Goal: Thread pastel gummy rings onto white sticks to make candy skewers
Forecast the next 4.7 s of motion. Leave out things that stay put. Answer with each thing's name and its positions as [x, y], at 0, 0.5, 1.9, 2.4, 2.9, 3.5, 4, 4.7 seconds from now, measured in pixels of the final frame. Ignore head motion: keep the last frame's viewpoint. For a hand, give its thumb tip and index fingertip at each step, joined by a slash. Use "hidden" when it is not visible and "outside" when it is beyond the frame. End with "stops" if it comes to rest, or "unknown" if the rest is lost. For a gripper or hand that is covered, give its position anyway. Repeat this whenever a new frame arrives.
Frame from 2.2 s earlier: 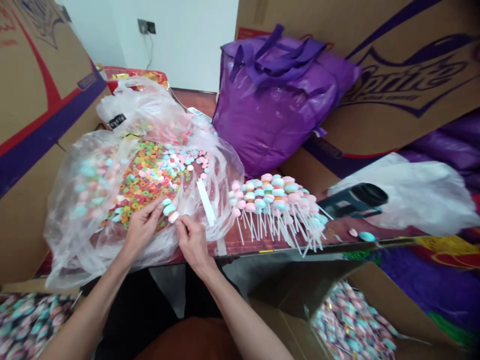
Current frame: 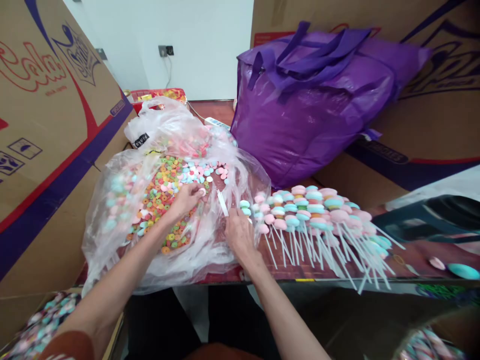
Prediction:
white skewer stick: hidden hidden [196, 226] [187, 235] [191, 240] [200, 235] [200, 234] [190, 232]
pink pastel gummy: hidden hidden [186, 209] [180, 219] [187, 231] [198, 229] [198, 227] [187, 228]
left hand: [207, 192]/[205, 195] [225, 177]/[227, 180] [189, 212]/[189, 205] [180, 221]/[182, 213] [181, 232]/[187, 223] [181, 210]/[186, 209] [183, 209]/[189, 210] [180, 220]/[179, 215]
right hand: [233, 217]/[227, 217] [230, 220]/[226, 223] [205, 244]/[199, 243] [192, 246]/[184, 243] [193, 246]/[187, 238] [204, 244]/[198, 237] [203, 243]/[197, 236] [197, 247]/[188, 239]

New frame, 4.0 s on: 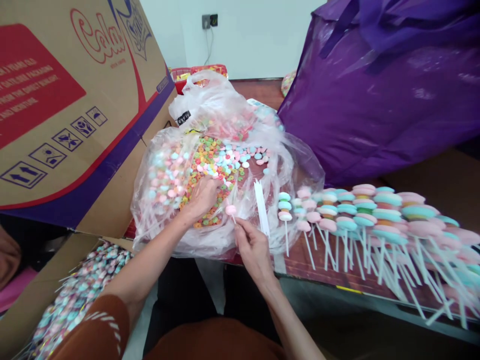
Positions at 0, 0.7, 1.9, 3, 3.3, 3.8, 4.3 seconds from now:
white skewer stick: [233, 217] [224, 213] [216, 224] [221, 221] [220, 221] [220, 221] [213, 223]
pink pastel gummy: [231, 210] [222, 208] [213, 218] [221, 222] [221, 222] [221, 223] [216, 227]
small orange gummy ring: hidden [213, 194] [209, 211] [219, 216] [218, 217] [218, 217] [213, 222]
blue pastel gummy: hidden hidden hidden hidden hidden [193, 202] [204, 204]
left hand: [216, 190]/[222, 193] [217, 199]/[215, 194] [210, 213]/[203, 202] [177, 205]/[184, 205] [178, 204]/[183, 206] [193, 206]/[191, 197] [203, 209]/[204, 199]
right hand: [236, 226]/[228, 218] [230, 227]/[221, 219] [224, 236]/[216, 236] [224, 231]/[220, 233] [224, 231]/[219, 233] [224, 232]/[219, 234] [220, 235]/[215, 238]

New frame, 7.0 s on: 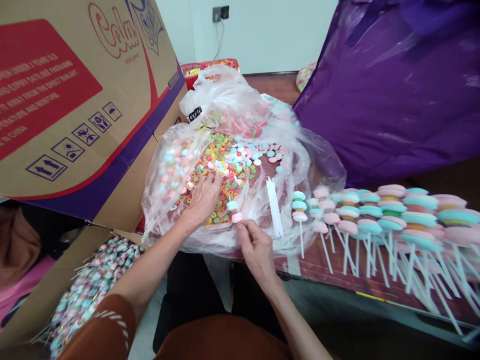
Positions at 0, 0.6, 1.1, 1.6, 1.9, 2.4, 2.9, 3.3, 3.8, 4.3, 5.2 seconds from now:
white skewer stick: [236, 216] [231, 215] [230, 217] [229, 216] [229, 216] [231, 216] [229, 219] [229, 218] [227, 216] [238, 224] [312, 215]
pink pastel gummy: [237, 217] [231, 217] [230, 219] [230, 217] [229, 217] [232, 218] [230, 222] [229, 218] [226, 215] [238, 224] [313, 217]
small orange gummy ring: [235, 212] [228, 212] [227, 213] [227, 212] [227, 213] [229, 213] [227, 217] [227, 214] [225, 211] [235, 220] hidden
blue pastel gummy: [233, 206] [225, 206] [223, 208] [223, 207] [224, 208] [226, 209] [224, 212] [224, 209] [224, 208] [232, 214] [310, 206]
small green gummy ring: hidden [218, 193] [219, 201] [220, 203] [222, 203] [224, 204] [221, 207] [222, 204] [225, 206] [229, 209] hidden
pale pink pastel gummy: hidden hidden hidden hidden hidden [207, 191] [217, 197] [220, 199] [222, 203] [225, 205] [308, 195]
left hand: [214, 188]/[221, 188] [220, 197]/[219, 190] [222, 198]/[218, 199] [213, 198]/[212, 197] [185, 190]/[192, 183] [208, 195]/[205, 190] [217, 201]/[219, 192] [216, 203]/[223, 195] [219, 207]/[224, 198] [225, 206]/[226, 198] [183, 198]/[185, 190]
right hand: [240, 225]/[235, 231] [236, 227]/[229, 227] [235, 227]/[230, 232] [234, 223]/[231, 230] [233, 224]/[229, 231] [234, 227]/[230, 233] [233, 228]/[231, 238] [231, 223]/[230, 234] [228, 220]/[224, 227] [245, 235]/[235, 235] [274, 210]/[272, 210]

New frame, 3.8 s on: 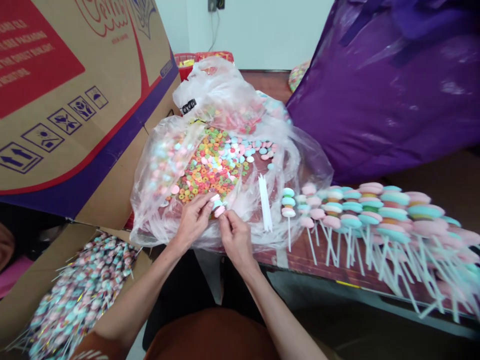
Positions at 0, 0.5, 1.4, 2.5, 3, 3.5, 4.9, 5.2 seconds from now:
white skewer stick: [220, 212] [231, 220] [301, 211] stops
white skewer stick: hidden hidden hidden [246, 191] [241, 195] [231, 194] [204, 221] [204, 219]
pink pastel gummy: [219, 211] [231, 220] [301, 213] stops
small orange gummy ring: [217, 207] [228, 216] hidden hidden hidden hidden hidden hidden
blue pastel gummy: [217, 204] [225, 210] [300, 202] stops
pale pink pastel gummy: [215, 199] [218, 200] [298, 192] stops
pink and white pastel gummy: hidden hidden hidden [165, 176] [168, 185] [166, 185] [191, 202] [193, 200]
left hand: [212, 203]/[217, 194] [219, 203]/[219, 195] [175, 194]/[177, 186] [166, 178]/[169, 173] [169, 184]/[168, 186] [168, 187]/[167, 184] [197, 205]/[193, 198] [196, 204]/[195, 195]
right hand: [221, 216]/[217, 223] [237, 231]/[228, 230] [265, 206]/[263, 206] [250, 213]/[248, 215] [244, 216]/[242, 218] [238, 220]/[236, 223] [213, 234]/[207, 235] [213, 232]/[204, 227]

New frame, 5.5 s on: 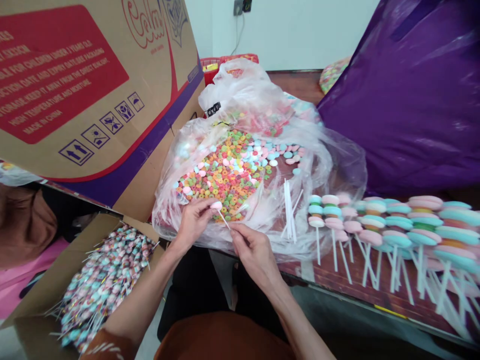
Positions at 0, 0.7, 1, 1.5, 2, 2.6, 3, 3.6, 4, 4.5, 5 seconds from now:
white skewer stick: [224, 221] [251, 223] [247, 223] [238, 218] [234, 220] [232, 221] [226, 226] [230, 216] [229, 220] stops
pink and white pastel gummy: [216, 206] [249, 217] [245, 218] [237, 217] [233, 219] [230, 217] [223, 221] [232, 219] [230, 224] stops
small green gummy ring: hidden hidden hidden [225, 196] [222, 200] [219, 201] [217, 210] [230, 214] [228, 218] stops
left hand: [217, 209]/[219, 201] [231, 202]/[238, 198] [232, 203]/[238, 203] [228, 198]/[225, 194] [224, 203]/[222, 198] [222, 202]/[218, 200] [218, 206]/[212, 205] [197, 197]/[199, 192] [187, 196]/[192, 194] [199, 200]/[200, 196] [198, 194]/[194, 193]
right hand: [232, 231]/[221, 228] [254, 229]/[246, 226] [251, 231]/[242, 227] [244, 231]/[235, 226] [240, 230]/[232, 229] [235, 230]/[227, 231] [229, 234]/[224, 240] [236, 228]/[233, 238] [234, 232]/[230, 239] stops

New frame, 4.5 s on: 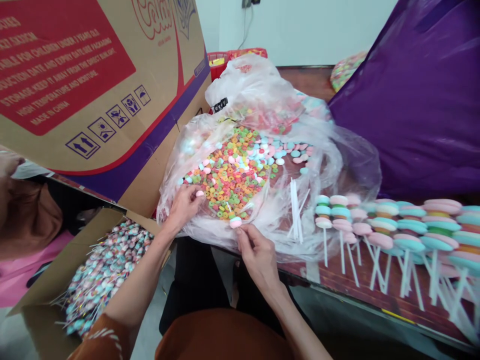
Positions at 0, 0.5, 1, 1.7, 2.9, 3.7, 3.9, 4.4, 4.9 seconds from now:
white skewer stick: [234, 219] [233, 219] [233, 220] [231, 224] [229, 224] [246, 220] [247, 220] [245, 219] [240, 222]
pink and white pastel gummy: [235, 222] [234, 223] [234, 223] [231, 224] [229, 222] [247, 221] [247, 221] [246, 221] [241, 224]
small green gummy ring: [233, 216] [232, 217] [231, 217] [228, 218] [227, 215] [245, 215] [245, 215] [244, 215] [238, 217]
pale pink pastel gummy: [199, 194] [197, 192] [199, 198] [208, 198] [225, 208] [243, 210] [244, 209] [242, 208] [236, 211]
left hand: [203, 198]/[204, 194] [202, 191]/[198, 190] [202, 197]/[202, 193] [214, 202]/[211, 192] [220, 214]/[230, 205] [218, 198]/[223, 196] [223, 197]/[226, 196] [229, 200]/[234, 196] [227, 200]/[229, 192]
right hand: [239, 231]/[234, 238] [238, 232]/[232, 236] [237, 232]/[232, 236] [236, 234]/[228, 233] [232, 230]/[229, 241] [249, 226]/[248, 240] [249, 226]/[249, 241] [248, 227]/[247, 239] [245, 231]/[240, 238]

